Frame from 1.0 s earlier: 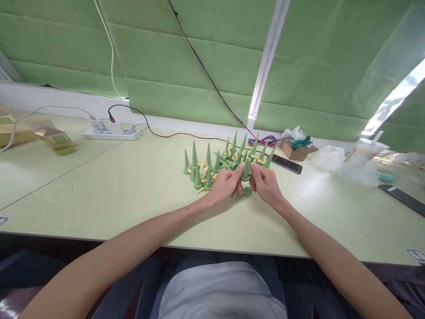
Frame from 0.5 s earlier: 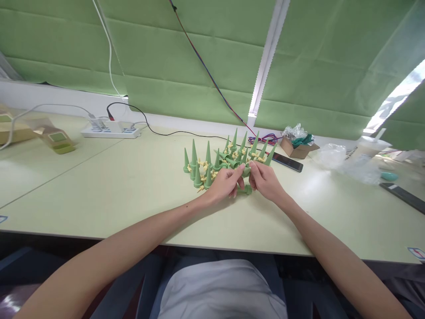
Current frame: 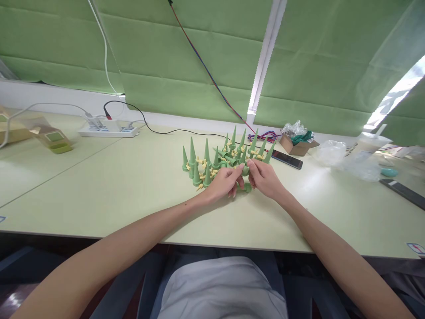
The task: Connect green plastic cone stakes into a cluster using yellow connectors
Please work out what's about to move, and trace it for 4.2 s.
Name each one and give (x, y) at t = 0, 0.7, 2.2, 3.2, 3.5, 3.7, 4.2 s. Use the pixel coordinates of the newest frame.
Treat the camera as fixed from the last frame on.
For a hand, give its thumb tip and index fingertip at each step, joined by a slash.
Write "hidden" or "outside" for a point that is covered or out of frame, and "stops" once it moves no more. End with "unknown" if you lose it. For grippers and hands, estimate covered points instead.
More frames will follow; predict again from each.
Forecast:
green plastic cone stake: (246, 169) (246, 172) (247, 176) stops
left hand: (246, 163)/(243, 189) (247, 166)/(244, 192) (248, 169)/(245, 197) (248, 172)/(246, 199) (246, 171)/(248, 198) (246, 170)/(251, 194) (253, 171)/(246, 189)

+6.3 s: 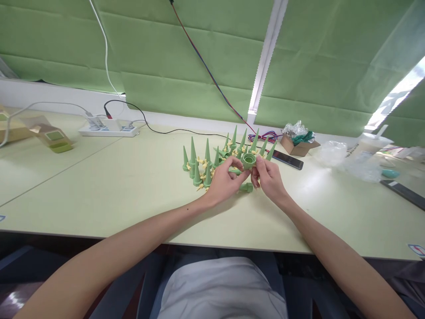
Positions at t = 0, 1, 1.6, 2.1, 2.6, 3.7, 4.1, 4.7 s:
green plastic cone stake: (248, 162) (240, 168) stops
left hand: (253, 171)/(241, 171) (248, 173)/(245, 178) (246, 168)/(247, 178) (244, 168)/(247, 178) (245, 171)/(248, 182) (245, 170)/(246, 177) (245, 169)/(247, 179) (249, 170)/(246, 181)
right hand: (257, 156)/(257, 176) (247, 163)/(253, 181) stops

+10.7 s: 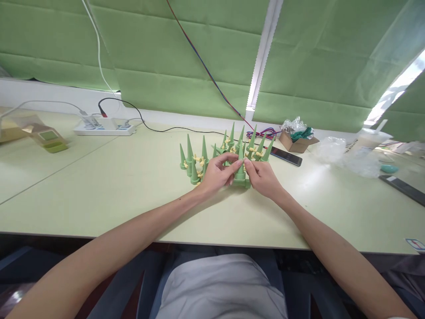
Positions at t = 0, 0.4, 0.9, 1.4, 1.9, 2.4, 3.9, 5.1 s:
green plastic cone stake: (240, 171) (241, 172) (240, 174) (238, 175) (237, 179) stops
left hand: (245, 161)/(240, 161) (246, 162)/(242, 162) (245, 162)/(238, 174) (247, 163)/(233, 175) (246, 162)/(234, 176) (247, 163)/(235, 177) (248, 164)/(233, 180) (250, 164)/(237, 180)
right hand: (243, 159)/(255, 176) (244, 159)/(254, 177) (241, 162)/(252, 181) (241, 166)/(249, 183) (239, 170)/(248, 184) (239, 171)/(249, 185) (240, 175)/(248, 188) (241, 174)/(251, 189)

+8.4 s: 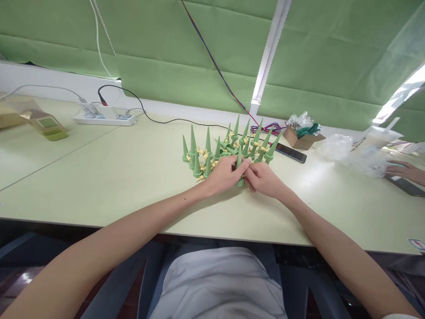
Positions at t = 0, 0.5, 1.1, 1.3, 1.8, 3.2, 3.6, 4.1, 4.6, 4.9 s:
green plastic cone stake: (240, 168) (240, 169) (240, 170) (240, 169) (240, 167) (237, 161) (241, 158) (245, 156) (243, 158) (242, 160)
left hand: (255, 160)/(236, 173) (255, 161)/(234, 172) (251, 163)/(237, 175) (255, 161)/(236, 173) (256, 158)/(235, 171) (250, 153)/(235, 170) (252, 155)/(239, 169) (244, 148)/(235, 165) stops
right hand: (243, 168)/(254, 186) (243, 168)/(251, 188) (244, 171)/(250, 190) (244, 170)/(249, 188) (238, 164)/(255, 185) (240, 159)/(251, 181) (246, 153)/(253, 174) (251, 150)/(252, 171) (248, 154)/(251, 174) (247, 155)/(251, 175)

